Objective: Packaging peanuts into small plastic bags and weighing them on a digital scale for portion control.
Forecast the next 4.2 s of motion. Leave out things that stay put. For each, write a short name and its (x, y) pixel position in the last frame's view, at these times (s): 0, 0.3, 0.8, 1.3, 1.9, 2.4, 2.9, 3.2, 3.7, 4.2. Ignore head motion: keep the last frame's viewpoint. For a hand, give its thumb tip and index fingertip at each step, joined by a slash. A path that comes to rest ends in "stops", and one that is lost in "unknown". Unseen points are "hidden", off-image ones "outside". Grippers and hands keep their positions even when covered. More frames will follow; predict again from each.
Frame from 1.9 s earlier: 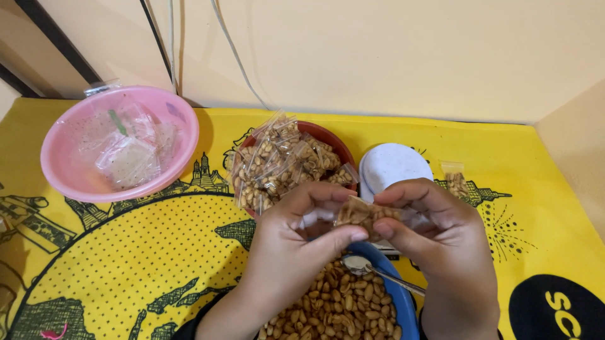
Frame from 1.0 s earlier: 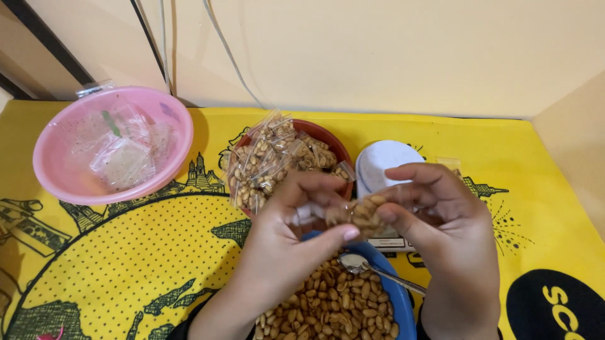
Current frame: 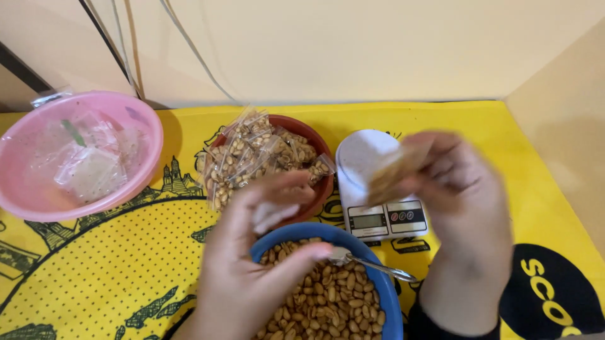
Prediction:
small clear bag of peanuts: (395, 176) (464, 146) (446, 159) hidden hidden (446, 166) stops
small clear bag of peanuts: (316, 169) (316, 169) (316, 169) (316, 169) (316, 169) (309, 174) (313, 179) (301, 249) (304, 250) (321, 232)
left hand: (335, 251)/(298, 179) (282, 266)/(241, 199) (272, 276)/(243, 212) (204, 284)/(175, 213) (162, 262)/(123, 215) (176, 284)/(139, 223) (194, 264)/(165, 209) (337, 273)/(325, 206) (326, 256)/(313, 210) (346, 258)/(339, 239)
right hand: (399, 180)/(405, 151) (473, 136)/(478, 132) (458, 152)/(463, 150) (432, 153)/(439, 137) (420, 142)/(415, 138) (321, 181)/(318, 160) (325, 185)/(322, 169) (351, 244)/(346, 215) (376, 229)/(373, 227) (342, 246)/(353, 245)

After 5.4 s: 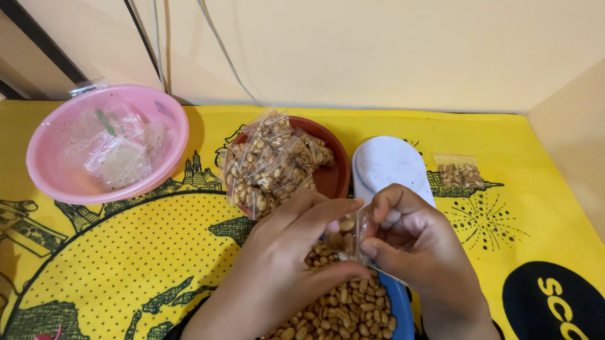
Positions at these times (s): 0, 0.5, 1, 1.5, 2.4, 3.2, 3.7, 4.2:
small clear bag of peanuts: (350, 234) (353, 215) (352, 224) (343, 210) (356, 223) (360, 240) (343, 224) (350, 287)
left hand: (368, 271)/(356, 204) (362, 244)/(359, 224) (349, 240)/(357, 213) (355, 239)/(339, 224) (358, 237)/(342, 256) (383, 270)/(372, 197) (357, 227)/(366, 209) (326, 276)/(360, 241)
right hand: (362, 244)/(377, 226) (355, 248)/(370, 241) (357, 254)/(369, 245) (357, 236)/(362, 233) (364, 239)/(369, 241) (373, 231)/(379, 234) (440, 206)/(441, 198) (515, 260)/(513, 248)

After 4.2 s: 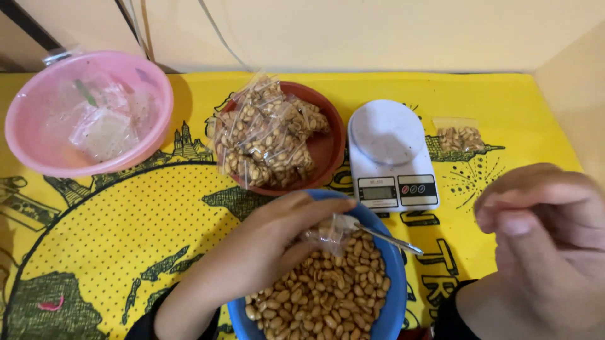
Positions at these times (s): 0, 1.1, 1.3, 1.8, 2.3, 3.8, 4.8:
small clear bag of peanuts: (323, 234) (314, 271) (313, 268) (309, 274) (305, 265) (334, 178) (393, 125)
left hand: (318, 238)/(351, 202) (305, 275)/(321, 265) (308, 276)/(318, 269) (304, 283)/(318, 264) (312, 272)/(320, 248) (341, 199)/(336, 172) (316, 170)/(316, 154)
right hand: (510, 214)/(509, 202) (382, 269)/(377, 264) (381, 268)/(377, 262) (376, 269)/(373, 263) (372, 272)/(366, 266) (342, 164)/(343, 153) (409, 111)/(412, 109)

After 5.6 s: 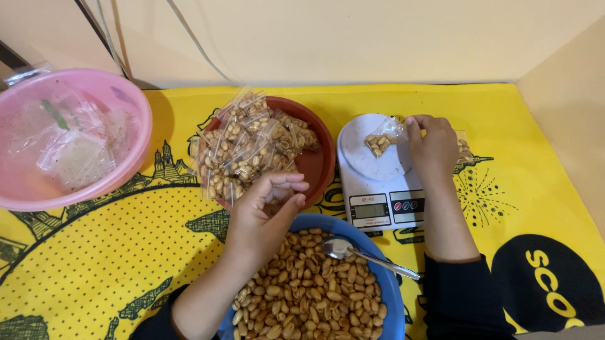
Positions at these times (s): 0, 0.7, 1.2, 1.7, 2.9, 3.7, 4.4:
small clear bag of peanuts: (382, 141) (382, 141) (382, 141) (370, 174) (308, 318) (316, 321) (316, 321)
metal spoon: (369, 258) (369, 258) (369, 258) (369, 258) (396, 261) (368, 294) (349, 317)
left hand: (299, 195)/(300, 177) (299, 194)/(299, 175) (299, 193)/(300, 176) (298, 204)/(299, 178) (299, 299)/(338, 291) (314, 289)/(352, 303) (316, 281)/(349, 304)
right hand: (413, 118)/(414, 121) (416, 118)/(415, 122) (403, 125)/(408, 127) (391, 173)/(385, 175) (413, 266)/(404, 262) (415, 258)/(395, 267) (395, 287)/(373, 289)

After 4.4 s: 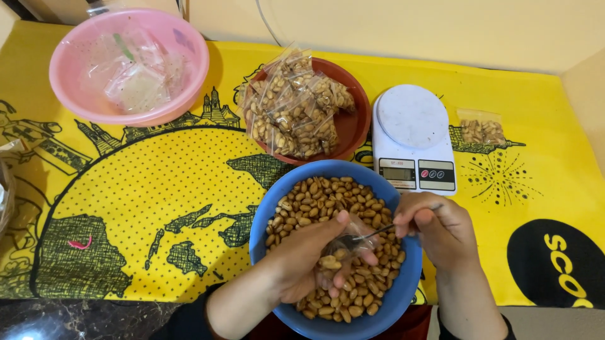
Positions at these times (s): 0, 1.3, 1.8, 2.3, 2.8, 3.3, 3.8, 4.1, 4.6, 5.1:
small clear bag of peanuts: (340, 251) (314, 204) (349, 179) (399, 134) (418, 111) (417, 112) (416, 112) (416, 112) (416, 112) (425, 99)
metal spoon: (380, 231) (386, 215) (393, 219) stops
left hand: (348, 211)/(374, 238) (323, 210)/(327, 208) (358, 201)/(362, 183) (347, 158)/(337, 123) (302, 130)/(302, 119) (298, 131)/(297, 120) (295, 131)/(294, 121) (296, 131)/(294, 122) (297, 133)/(296, 123) (282, 123)/(282, 117)
right hand: (423, 216)/(399, 222) (425, 219)/(414, 215) (446, 204)/(444, 187) (426, 116)/(417, 123) (435, 105)/(442, 100) (444, 99)/(445, 98) (453, 96)/(451, 98) (454, 97)/(452, 98) (449, 98)/(448, 100) (441, 93)/(444, 94)

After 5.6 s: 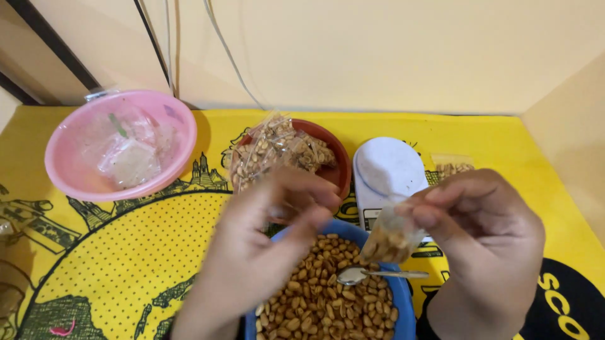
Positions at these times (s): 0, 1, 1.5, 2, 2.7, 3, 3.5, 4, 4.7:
small clear bag of peanuts: (389, 238) (367, 213) (365, 223) (369, 219) (361, 221) (362, 222) (365, 229) (367, 232) (357, 225)
left hand: (330, 212)/(332, 198) (353, 219)/(347, 209) (375, 247)/(363, 214) (366, 231)/(360, 221) (361, 231)/(353, 222) (353, 219)/(341, 232) (367, 234)/(364, 220) (358, 229)/(358, 222) (356, 231)/(351, 216)
right hand: (414, 208)/(437, 202) (376, 223)/(369, 199) (378, 221)/(376, 222) (379, 234)/(368, 206) (368, 222)/(362, 224) (362, 242)/(360, 221) (363, 234)/(376, 229) (373, 230)/(373, 216) (368, 221)/(375, 208)

